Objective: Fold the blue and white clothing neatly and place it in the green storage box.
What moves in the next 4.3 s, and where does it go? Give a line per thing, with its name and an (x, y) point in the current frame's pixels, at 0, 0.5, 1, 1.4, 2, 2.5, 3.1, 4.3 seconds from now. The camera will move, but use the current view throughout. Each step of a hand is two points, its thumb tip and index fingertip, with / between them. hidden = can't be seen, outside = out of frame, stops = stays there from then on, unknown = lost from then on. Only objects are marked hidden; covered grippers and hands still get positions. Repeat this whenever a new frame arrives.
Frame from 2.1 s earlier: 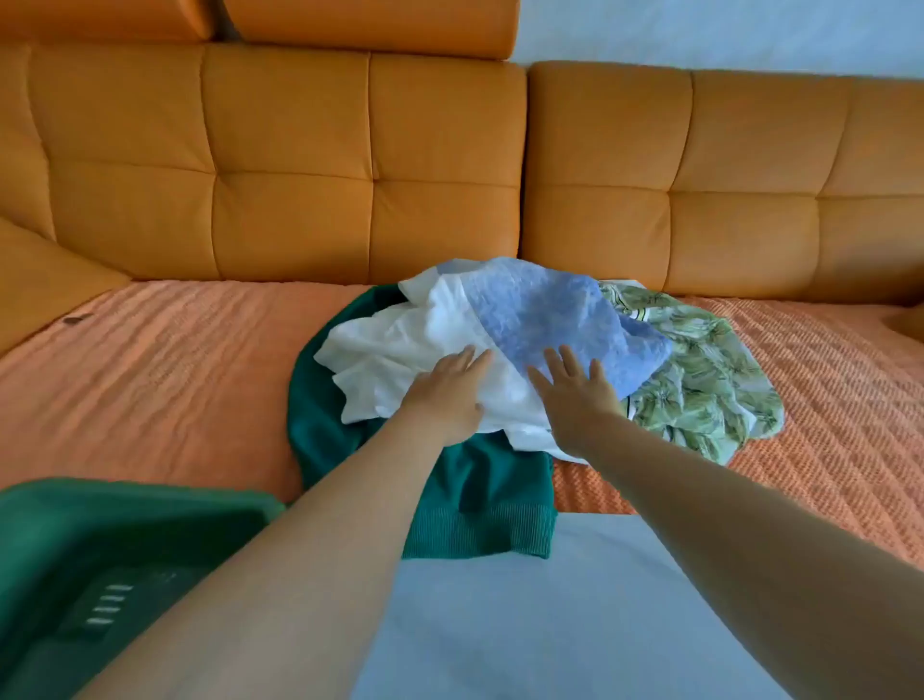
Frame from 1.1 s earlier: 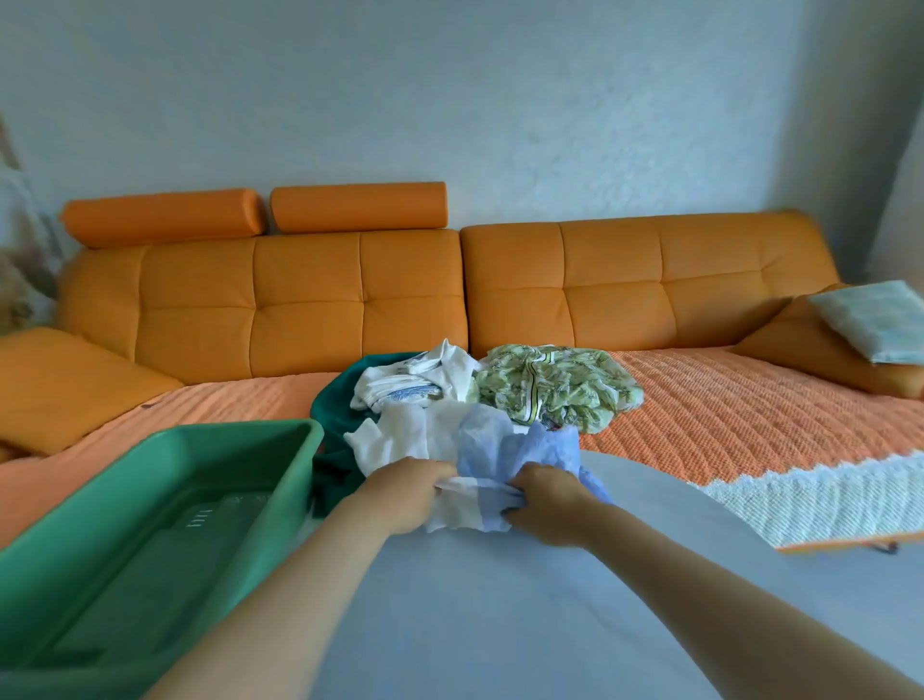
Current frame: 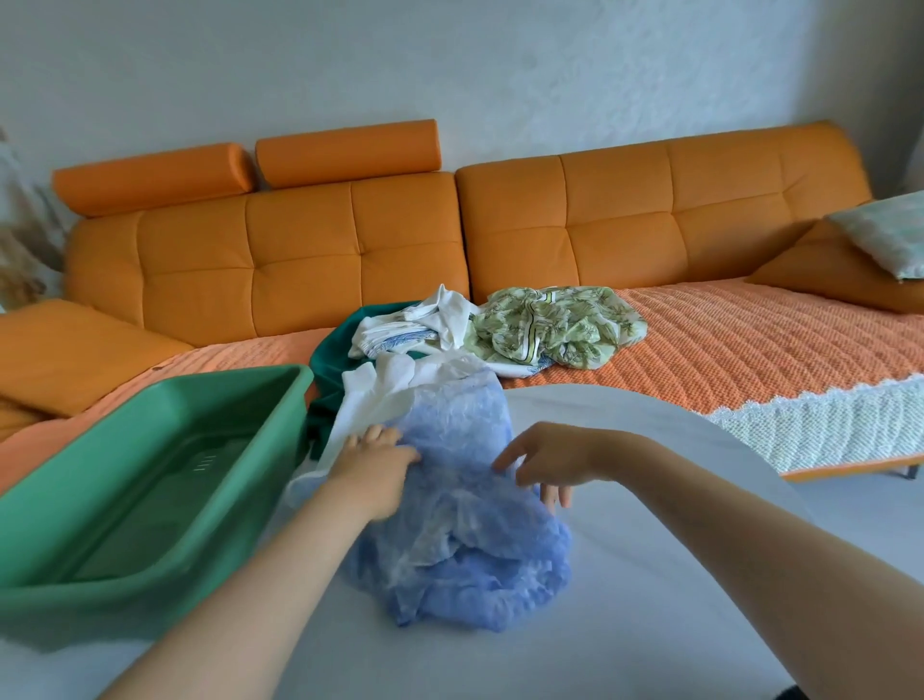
blue and white hooded jacket: (448, 491) (421, 477) (444, 524) (437, 528) (423, 498) (452, 517) (424, 501) (501, 514)
left hand: (388, 479)/(423, 452) (426, 529)/(452, 522) (389, 495)/(404, 496) (405, 430)/(404, 400) (295, 362)/(310, 359) (452, 500)/(467, 490) (429, 432)/(434, 432) (466, 412)/(529, 373)
right hand: (528, 476)/(493, 466) (500, 477)/(493, 484) (513, 465)/(517, 480) (463, 476)/(420, 431) (463, 392)/(472, 351) (488, 501)/(511, 481) (468, 412)/(474, 376) (575, 425)/(569, 410)

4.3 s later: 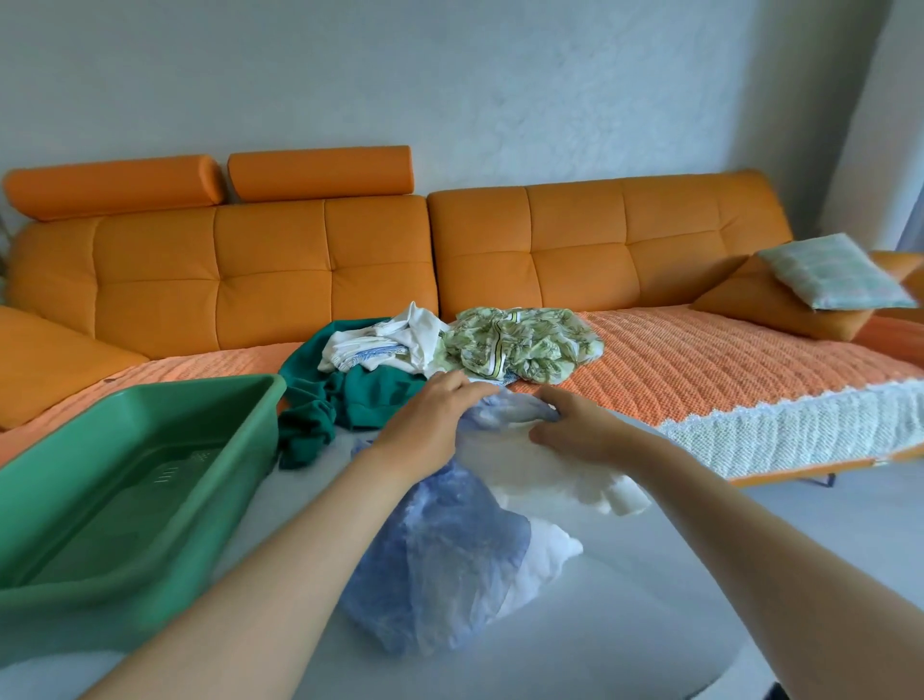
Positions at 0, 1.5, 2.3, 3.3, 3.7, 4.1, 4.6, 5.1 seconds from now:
blue and white hooded jacket: (469, 512) (462, 495) (452, 497) (389, 472) (402, 471) (407, 469) (432, 458) (415, 447)
left hand: (438, 418)/(496, 382) (396, 383)/(403, 385) (392, 439)/(354, 427) (278, 427)/(300, 418) (377, 511)/(388, 488) (342, 450)/(363, 457) (444, 525)/(452, 469) (366, 426)/(390, 418)
right hand: (537, 429)/(532, 417) (472, 369)/(461, 377) (408, 432)/(400, 427) (382, 455)/(369, 434) (442, 528)/(412, 469) (467, 439)/(458, 444) (483, 511)/(463, 465) (485, 443)/(464, 397)

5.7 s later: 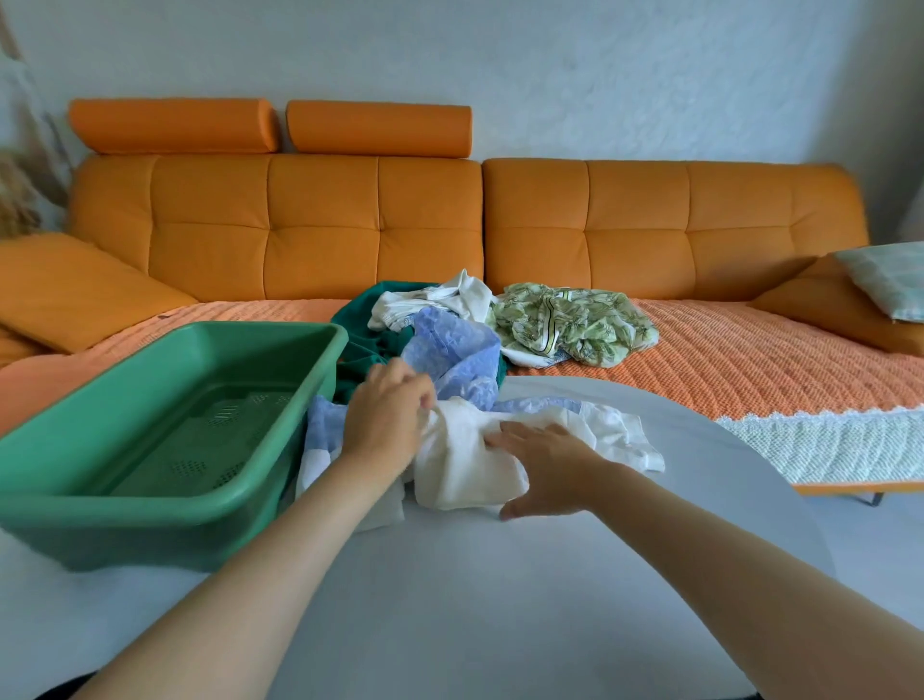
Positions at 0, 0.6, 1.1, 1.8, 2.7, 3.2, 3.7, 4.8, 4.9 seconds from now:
blue and white hooded jacket: (469, 440) (474, 436) (499, 510) (511, 504) (526, 466) (508, 453) (507, 445) (500, 458) (494, 466)
left hand: (411, 408)/(427, 404) (455, 428)/(458, 431) (484, 462)/(490, 442) (485, 420)/(472, 433) (462, 374)/(455, 361) (450, 359)/(463, 363) (470, 349)/(476, 321) (403, 421)/(431, 394) (422, 424)/(450, 416)
right hand: (501, 513)/(487, 437) (507, 396)/(517, 420) (533, 447)/(509, 440) (525, 450)/(516, 420) (562, 379)/(535, 361) (515, 372)/(503, 362) (532, 354)/(538, 314) (461, 435)/(468, 398) (466, 440)/(469, 402)

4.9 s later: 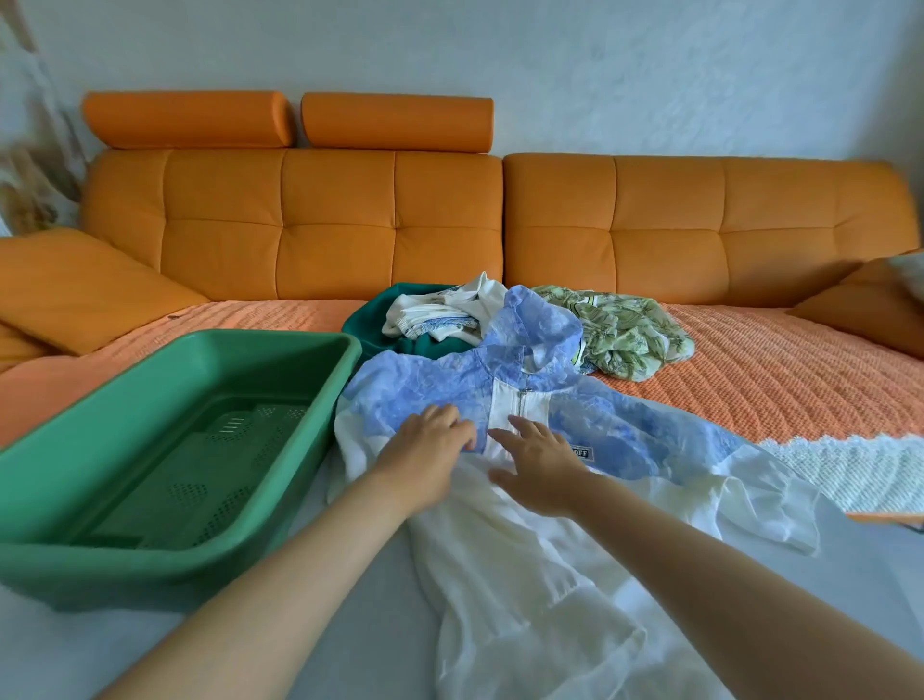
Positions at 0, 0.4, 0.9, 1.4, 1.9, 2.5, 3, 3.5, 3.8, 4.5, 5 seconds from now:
blue and white hooded jacket: (520, 498) (543, 516) (531, 532) (528, 553) (509, 584) (532, 594) (542, 609) (560, 586) (557, 560) (527, 513) (538, 510)
left hand: (441, 451)/(472, 441) (492, 609)/(490, 588) (344, 575)/(357, 590) (347, 623)/(386, 646) outside outside outside outside/(603, 603) (628, 528)/(622, 524) (691, 467)/(667, 420) (716, 468)/(700, 431)
right hand: (489, 467)/(491, 423) (512, 530)/(514, 527) (468, 612)/(443, 580) (455, 672)/(424, 589) outside/(414, 608) outside outside/(629, 681) (672, 611)/(634, 550) (683, 536)/(687, 531) (724, 457)/(727, 431) (809, 477)/(822, 500)

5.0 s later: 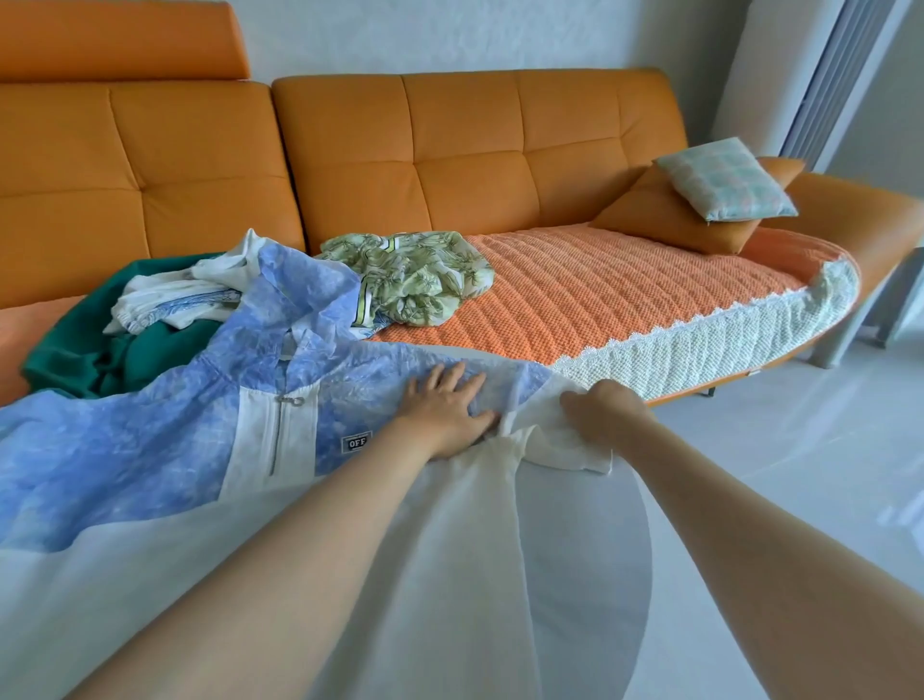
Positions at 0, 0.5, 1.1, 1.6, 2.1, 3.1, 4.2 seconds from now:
blue and white hooded jacket: (303, 512) (324, 503) (303, 513) (309, 502) (310, 496) (328, 476) (274, 548)
left hand: (489, 407)/(479, 369) (546, 423)/(520, 368) (398, 365)/(404, 369) (473, 381)/(472, 354) (410, 391)/(421, 372) (236, 312)/(247, 303) (187, 421)/(214, 418)
right hand: (574, 393)/(590, 411) (614, 374)/(608, 377) (427, 353)/(456, 334) (487, 357)/(491, 321) (473, 404)/(462, 404) (341, 303)/(331, 283) (364, 425)/(374, 447)

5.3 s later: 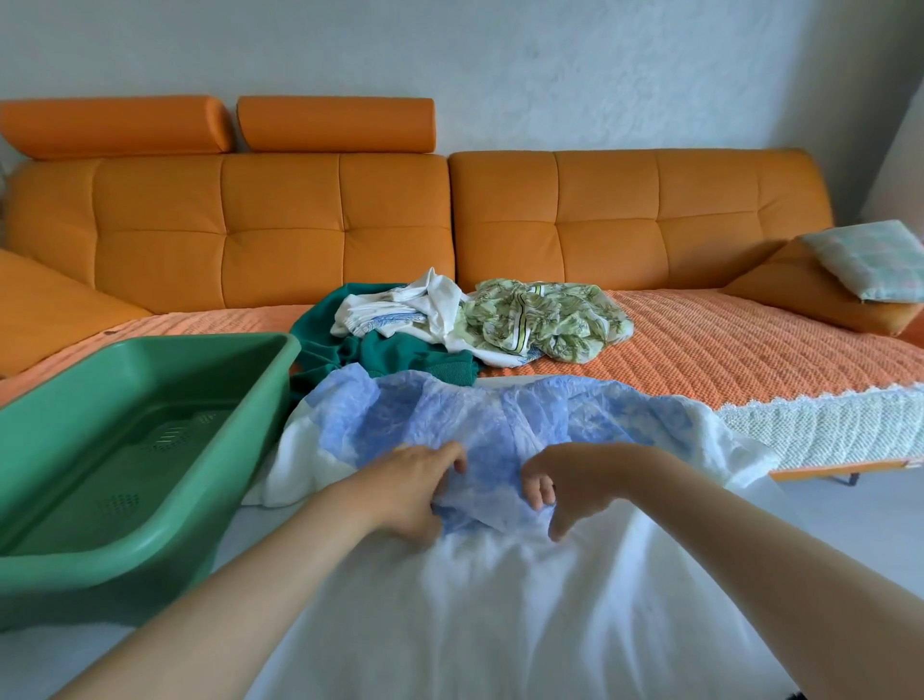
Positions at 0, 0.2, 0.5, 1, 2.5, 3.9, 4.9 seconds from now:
blue and white hooded jacket: (505, 534) (503, 536) (501, 528) (499, 531) (498, 514) (505, 536) (527, 530)
left hand: (439, 509)/(459, 475) (427, 496)/(459, 474) (430, 437)/(442, 444) (452, 443)/(463, 455) (353, 410)/(370, 373) (342, 416)/(326, 413) (433, 447)/(434, 447)
right hand: (552, 528)/(538, 507) (563, 486)/(532, 464) (533, 443)/(532, 447) (502, 435)/(528, 449) (422, 488)/(427, 436) (462, 478)/(438, 423) (553, 430)/(552, 425)

